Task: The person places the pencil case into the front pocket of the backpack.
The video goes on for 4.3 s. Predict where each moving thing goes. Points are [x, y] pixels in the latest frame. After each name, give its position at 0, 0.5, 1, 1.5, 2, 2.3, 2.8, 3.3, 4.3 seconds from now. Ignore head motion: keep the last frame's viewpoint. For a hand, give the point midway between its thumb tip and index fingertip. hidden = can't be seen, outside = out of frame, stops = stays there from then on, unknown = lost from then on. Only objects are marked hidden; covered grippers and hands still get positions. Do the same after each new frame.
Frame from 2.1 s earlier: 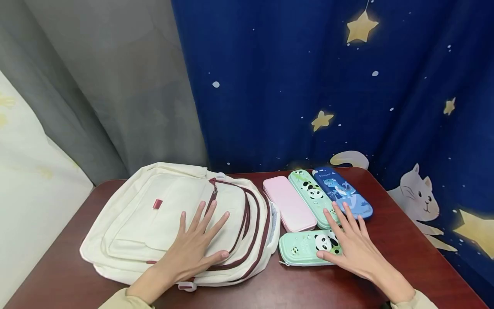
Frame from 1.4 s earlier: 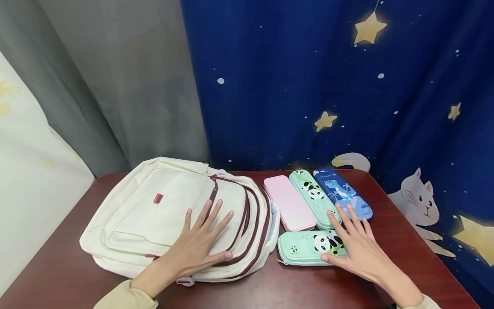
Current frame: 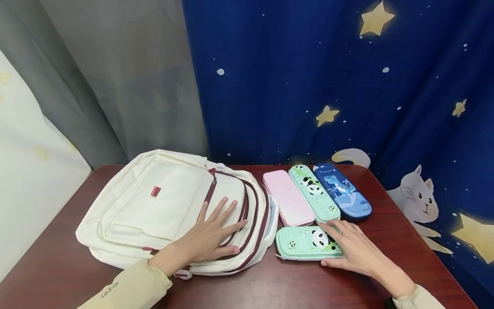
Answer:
left hand: [238, 236] [236, 233] [232, 230] [233, 231] [223, 223] [205, 217] [178, 216] [158, 220] [146, 213]

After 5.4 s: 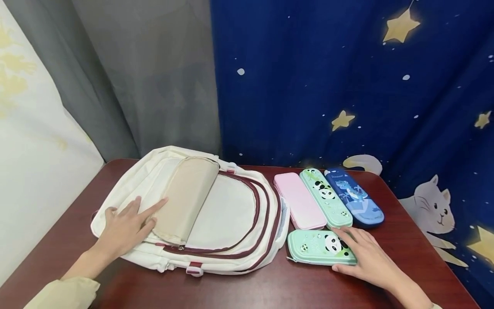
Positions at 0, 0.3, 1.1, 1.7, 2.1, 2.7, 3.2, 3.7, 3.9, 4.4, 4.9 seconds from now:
mint green panda pencil case: [323, 247] [323, 247] [323, 247] [328, 249] [336, 242] [315, 216] [288, 213] [273, 216] [268, 218] [261, 219] [251, 221]
right hand: [328, 249] [328, 248] [330, 250] [338, 252] [344, 247] [323, 223] [297, 218] [280, 221] [274, 221] [267, 221] [256, 225]

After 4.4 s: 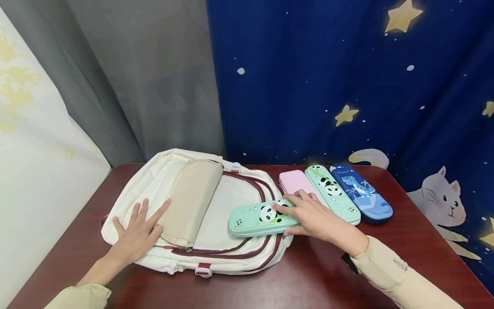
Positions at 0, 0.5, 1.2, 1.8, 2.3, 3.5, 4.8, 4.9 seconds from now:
mint green panda pencil case: [267, 218] [257, 220] [237, 225] [230, 226] [219, 225] [226, 225] [213, 228] [211, 228]
right hand: [273, 220] [262, 224] [245, 229] [236, 230] [222, 230] [255, 227] [226, 227] [224, 226]

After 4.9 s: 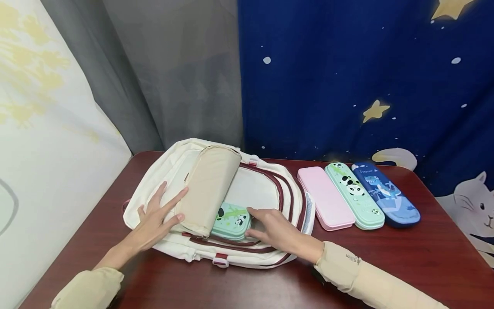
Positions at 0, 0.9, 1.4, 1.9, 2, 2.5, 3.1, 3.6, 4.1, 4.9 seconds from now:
blue dinosaur pencil case: [386, 194] [386, 194] [386, 194] [382, 191] [381, 191] [380, 189] [382, 188] [383, 186] [389, 185] [347, 161]
right hand: [242, 221] [234, 220] [313, 198] [389, 193] [391, 196] [391, 203] [386, 198] [389, 195] [393, 193] [356, 178]

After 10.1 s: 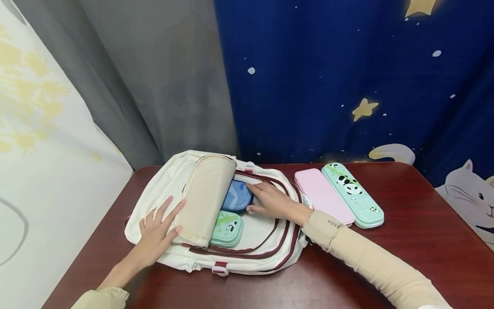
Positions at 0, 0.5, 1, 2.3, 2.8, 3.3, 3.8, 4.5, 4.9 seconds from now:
pink pencil case: [323, 196] [323, 196] [323, 196] [323, 196] [320, 198] [320, 197] [320, 195] [307, 180] [268, 217]
right hand: [243, 196] [242, 196] [240, 195] [322, 195] [316, 204] [315, 207] [316, 204] [312, 192] [279, 233]

